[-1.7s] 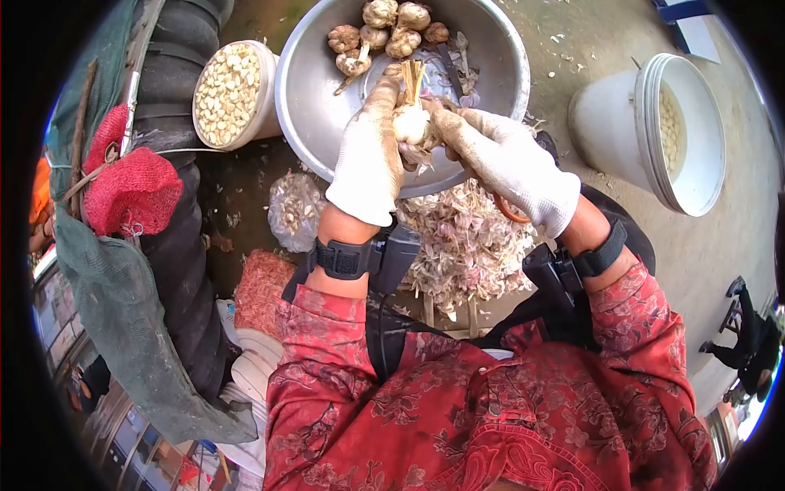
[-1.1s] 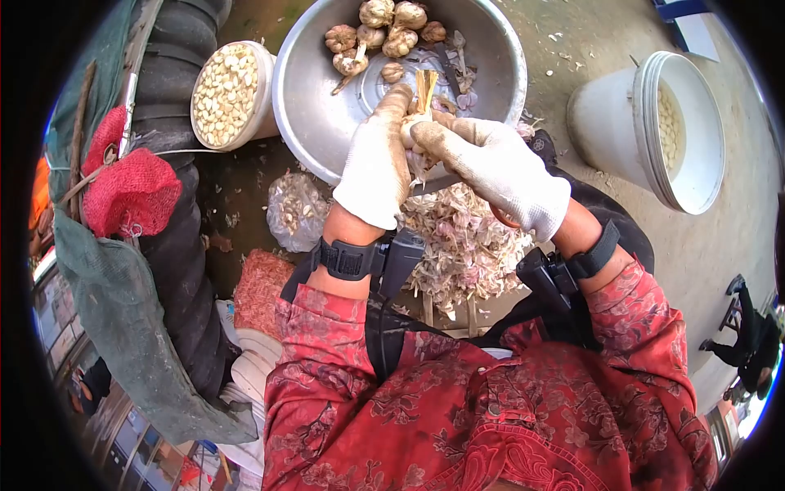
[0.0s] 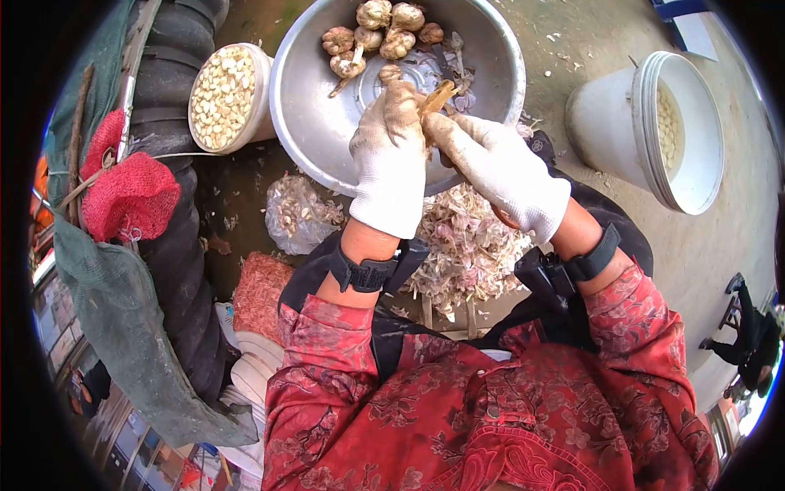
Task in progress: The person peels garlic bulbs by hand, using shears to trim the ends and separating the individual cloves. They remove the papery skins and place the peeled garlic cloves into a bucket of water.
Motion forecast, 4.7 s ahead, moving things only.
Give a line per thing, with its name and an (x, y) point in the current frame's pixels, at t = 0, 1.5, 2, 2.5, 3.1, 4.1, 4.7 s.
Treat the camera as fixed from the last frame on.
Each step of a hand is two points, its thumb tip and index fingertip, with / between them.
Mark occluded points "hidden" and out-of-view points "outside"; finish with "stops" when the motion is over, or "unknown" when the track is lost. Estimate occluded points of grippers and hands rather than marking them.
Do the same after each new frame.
partly peeled garlic bulb: (423, 122) (398, 117) (408, 125) (416, 137) (419, 135) (415, 123) (436, 130)
left hand: (400, 92)/(421, 110) (369, 86)/(408, 92) (382, 89)/(403, 96) (399, 99)/(416, 118) (402, 102)/(428, 118) (382, 91)/(422, 97) (405, 100)/(437, 107)
right hand: (432, 135)/(439, 145) (422, 167)/(433, 153) (442, 129)/(432, 133) (427, 138)/(414, 149) (417, 157)/(423, 162) (442, 128)/(441, 143) (446, 121)/(446, 164)

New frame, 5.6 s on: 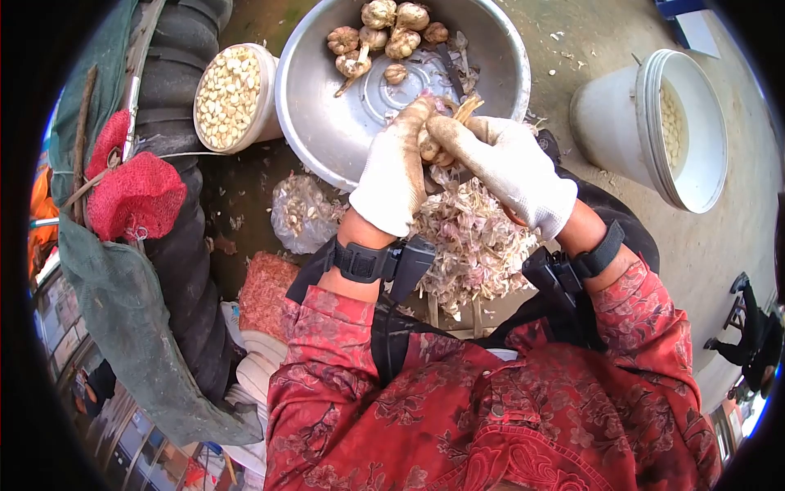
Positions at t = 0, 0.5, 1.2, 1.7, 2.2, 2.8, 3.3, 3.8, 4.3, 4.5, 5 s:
partly peeled garlic bulb: (433, 142) (427, 126) (423, 124) (420, 123) (421, 126) (423, 135) (409, 118) (418, 125) (432, 131) stops
orange-handled shears: (503, 200) hidden hidden (517, 161) (511, 185) (513, 200) (509, 197) (505, 193) (511, 206) (509, 215) (510, 203)
left hand: (423, 100)/(439, 129) (402, 99)/(423, 100) (402, 92)/(426, 104) (398, 91)/(421, 90) (397, 92)/(424, 88) (408, 103)/(436, 101) (383, 92)/(421, 90) (397, 90)/(422, 93) (416, 94)/(437, 100) (417, 91)/(437, 100) (409, 98)/(436, 106)
right hand: (440, 131)/(440, 151) (424, 166)/(437, 169) (435, 137)/(445, 129) (474, 98)/(485, 99) (451, 124)/(440, 126) (442, 138)/(432, 153) (431, 196)/(441, 179) (447, 128)/(432, 143) (449, 133)/(441, 159) (453, 129)/(444, 171) (432, 167)/(435, 167)

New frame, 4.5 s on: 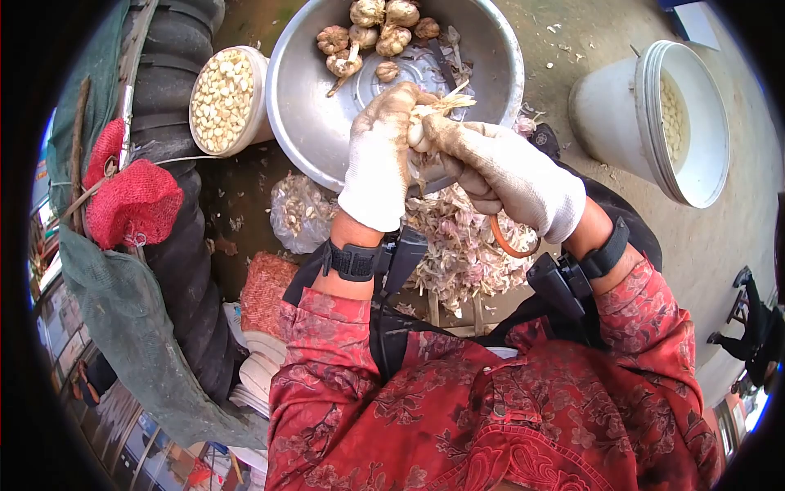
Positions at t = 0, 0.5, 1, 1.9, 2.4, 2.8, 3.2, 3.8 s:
partly peeled garlic bulb: (422, 130) (420, 127) (409, 123) (425, 133) (425, 131) (429, 128) (402, 118) (427, 146)
orange-handled shears: (500, 216) (502, 203) (504, 191) (510, 216) (490, 183) (476, 162) (463, 145) (491, 175)
left hand: (404, 90)/(426, 98) (397, 97)/(425, 104) (375, 84)/(413, 93) (387, 82)/(435, 104) (411, 99)/(432, 105) (405, 98)/(429, 100) (377, 87)/(420, 100) (395, 88)/(429, 115)
right hand: (440, 128)/(434, 172) (420, 168)/(426, 167) (433, 127)/(432, 145) (458, 121)/(452, 163) (426, 148)/(439, 160) (429, 186)/(434, 170) (444, 161)/(452, 141) (431, 113)/(428, 112)

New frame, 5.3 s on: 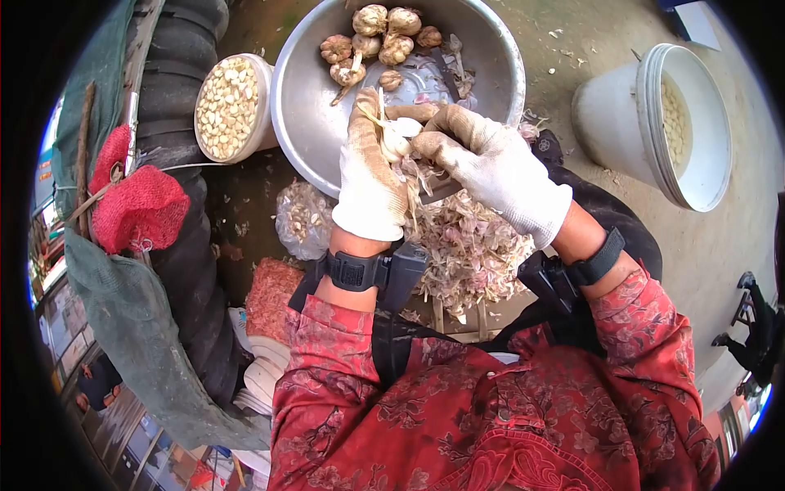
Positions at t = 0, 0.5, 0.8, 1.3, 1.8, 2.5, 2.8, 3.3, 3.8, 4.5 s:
partly peeled garlic bulb: (399, 139) (383, 145) (390, 151) (391, 155) (388, 155) (386, 151) (385, 157) (384, 156) (386, 156) (378, 153)
orange-handled shears: (444, 145) (440, 155) (436, 167) (447, 172) (468, 172) (449, 172) (460, 177) (457, 174) (463, 175) (442, 168)
left hand: (370, 105)/(414, 110) (348, 113)/(397, 116) (368, 113)/(412, 120) (376, 124)/(417, 128) (376, 134)/(412, 131) (370, 130)/(405, 125) (372, 132)/(402, 130) (373, 133)/(407, 128) (375, 134)/(404, 132) (365, 130)/(403, 129)
right hand: (425, 144)/(411, 128) (435, 140)/(431, 135) (423, 157)/(419, 137) (434, 185)/(412, 158) (429, 186)/(416, 170) (423, 187)/(402, 156) (421, 198)/(407, 178) (426, 188)/(401, 163) (421, 198)/(401, 180) (428, 179)/(406, 155)

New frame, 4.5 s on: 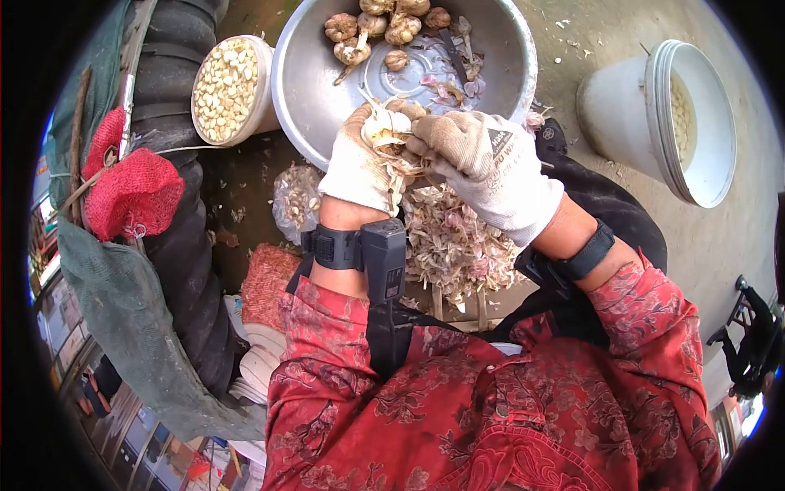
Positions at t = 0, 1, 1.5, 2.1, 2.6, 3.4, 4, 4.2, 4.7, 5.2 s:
partly peeled garlic bulb: (385, 130) (348, 114) (346, 112) (352, 124) (356, 124) (355, 122) (356, 117) (366, 116) (370, 120) (354, 120)
orange-handled shears: (456, 145) (437, 103) (428, 84) stops
left hand: (371, 106)/(412, 106) (299, 75)/(336, 77) (297, 74)/(341, 75) (336, 104)/(346, 86) (335, 98)/(372, 94) (339, 104)/(358, 88) (333, 98)/(355, 92) (343, 97)/(367, 94) (360, 103)/(385, 97) (349, 103)/(365, 88)
right hand: (438, 157)/(417, 131) (406, 85)/(414, 78) (350, 103)/(378, 121) (364, 140)/(366, 120) (358, 107)/(374, 134) (388, 91)/(387, 125) (367, 125)/(390, 138) (367, 127)/(399, 129) (373, 133)/(385, 121) (381, 107)/(380, 126)

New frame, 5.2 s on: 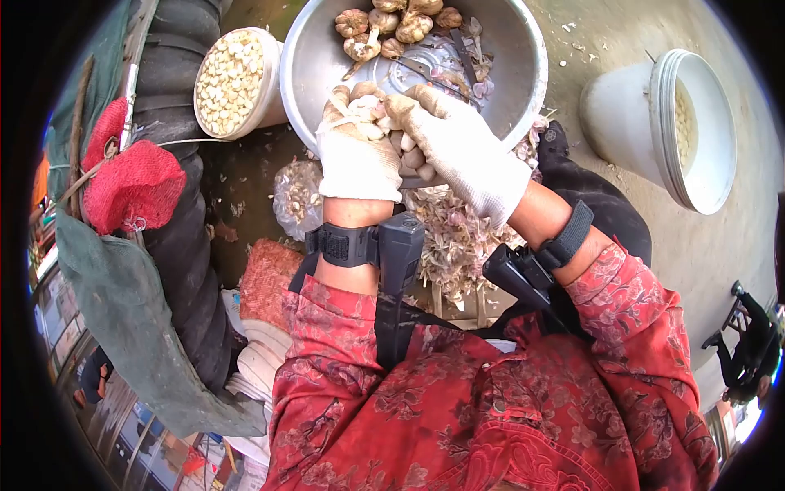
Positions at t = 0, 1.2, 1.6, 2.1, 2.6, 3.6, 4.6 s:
partly peeled garlic bulb: (368, 117) (375, 122) (435, 158) (456, 291) (427, 361) (440, 430) (485, 464)
handful of peeled garlic cloves: hidden (586, 72) (714, 134) hidden hidden hidden hidden
left hand: (363, 100)/(379, 85) (324, 94)/(370, 90) (367, 101)/(424, 110) (413, 221)/(458, 242) (383, 311)/(416, 329) (406, 432)/(445, 425) (492, 460)/(499, 448)
right hand: (396, 105)/(394, 124) (595, 30)/(578, 58) (725, 118)/(712, 116) (457, 334)/(460, 287) (435, 385)/(421, 366) (512, 478)/(474, 455) (491, 478)/(483, 471)

